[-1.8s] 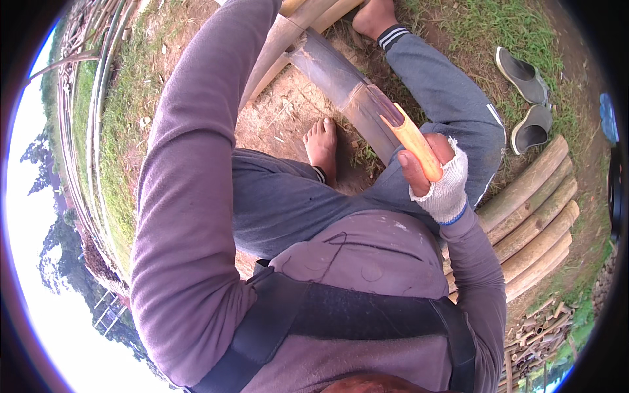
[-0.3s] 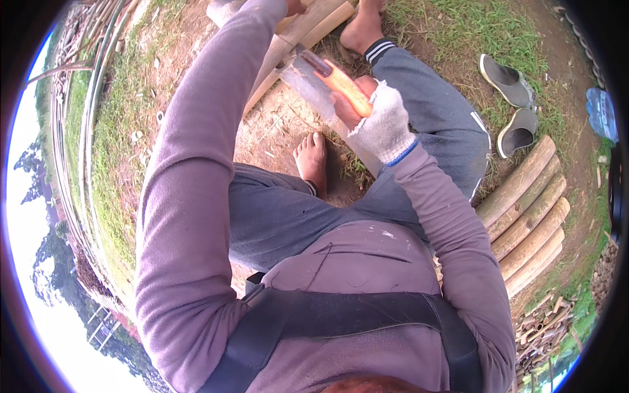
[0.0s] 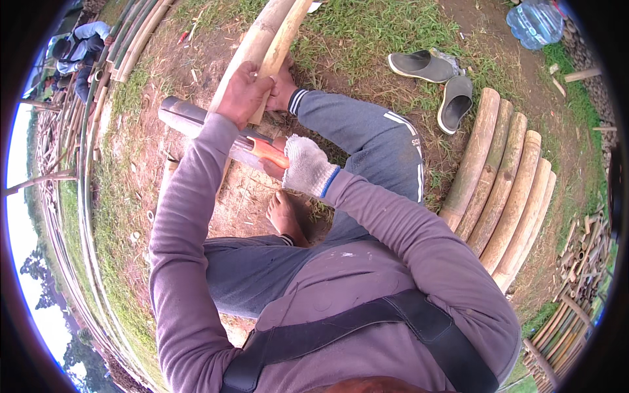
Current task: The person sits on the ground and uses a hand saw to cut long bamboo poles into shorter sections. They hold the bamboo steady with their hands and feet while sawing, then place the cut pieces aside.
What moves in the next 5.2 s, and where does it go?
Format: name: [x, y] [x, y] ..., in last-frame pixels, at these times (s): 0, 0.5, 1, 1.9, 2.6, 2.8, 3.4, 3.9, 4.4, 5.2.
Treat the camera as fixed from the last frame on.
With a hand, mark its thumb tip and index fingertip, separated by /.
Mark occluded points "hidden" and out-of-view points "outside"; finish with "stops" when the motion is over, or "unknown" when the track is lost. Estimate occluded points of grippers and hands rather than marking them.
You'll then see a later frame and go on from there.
hand saw with orange handle: [255, 146] [249, 130] [250, 133] [231, 176] [223, 189] [219, 197] [229, 199] [238, 198] [235, 198] [276, 224]
thin flat bamboo strip: [282, 44] [438, 76] [419, 86] stops
long thick pale bamboo pole: [232, 84] [232, 84] [206, 180] [197, 214] [194, 206] [195, 207] [195, 211] stops
left hand: [272, 83]/[264, 74] [367, 152]/[357, 123] [219, 201]/[196, 184] [209, 235]/[187, 221] [209, 224]/[184, 212] [209, 226]/[187, 215] stops
right hand: [261, 169]/[275, 155] [274, 157]/[283, 146] [273, 151]/[285, 148] [257, 191]/[267, 188] [250, 207]/[253, 194] [241, 211]/[240, 192] [247, 215]/[240, 191] [262, 219]/[259, 193] [257, 219]/[251, 195] [284, 241]/[278, 215]

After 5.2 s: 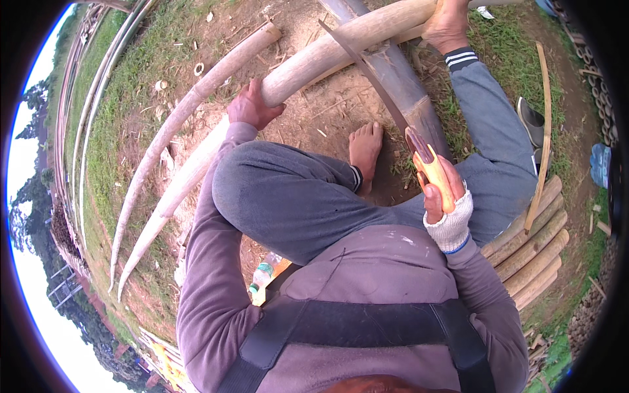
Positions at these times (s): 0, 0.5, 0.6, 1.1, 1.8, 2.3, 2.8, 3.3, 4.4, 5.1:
hand saw with orange handle: [421, 147] [422, 150] [416, 137] [425, 152] [381, 76] [411, 130] [422, 149] [427, 157] [347, 34] [341, 22]
right hand: [418, 168]/[427, 141] [426, 179]/[436, 150] [421, 165]/[429, 138] [427, 179]/[437, 150] [391, 111]/[399, 89] [418, 156]/[423, 131] [420, 174]/[429, 144] [428, 183]/[438, 154] [351, 63]/[366, 49] [349, 45]/[369, 44]

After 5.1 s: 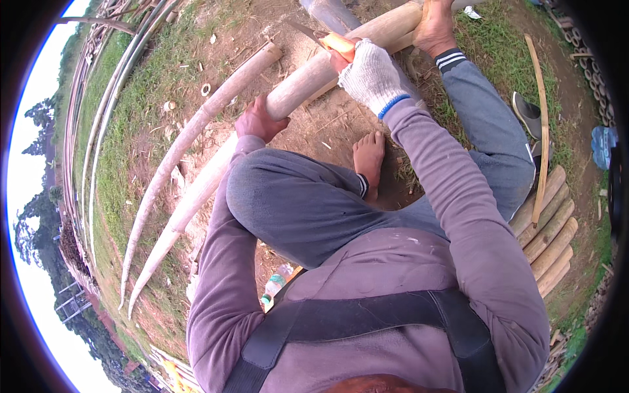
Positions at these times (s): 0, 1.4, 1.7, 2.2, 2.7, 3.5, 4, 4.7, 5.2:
hand saw with orange handle: [327, 41] [402, 133] [330, 47] [340, 58] [367, 87] [351, 74] [335, 56] [391, 118] [368, 91]
right hand: [337, 62]/[355, 59] [408, 164]/[415, 156] [341, 73]/[358, 70] [359, 93]/[373, 91] [383, 120]/[392, 116] [366, 105]/[379, 99] [350, 83]/[368, 81] [401, 148]/[407, 142] [379, 123]/[391, 117]

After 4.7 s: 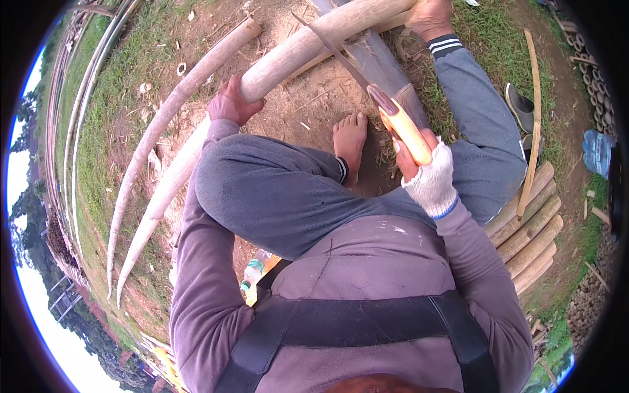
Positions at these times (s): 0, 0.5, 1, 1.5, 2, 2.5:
hand saw with orange handle: [384, 102] [361, 70] [333, 39] [323, 27] [325, 24] [330, 28]
right hand: [392, 137]/[399, 130] [370, 106]/[384, 101] [346, 68]/[363, 66] [336, 57]/[354, 56] [333, 47]/[352, 50] [344, 61]/[361, 59]

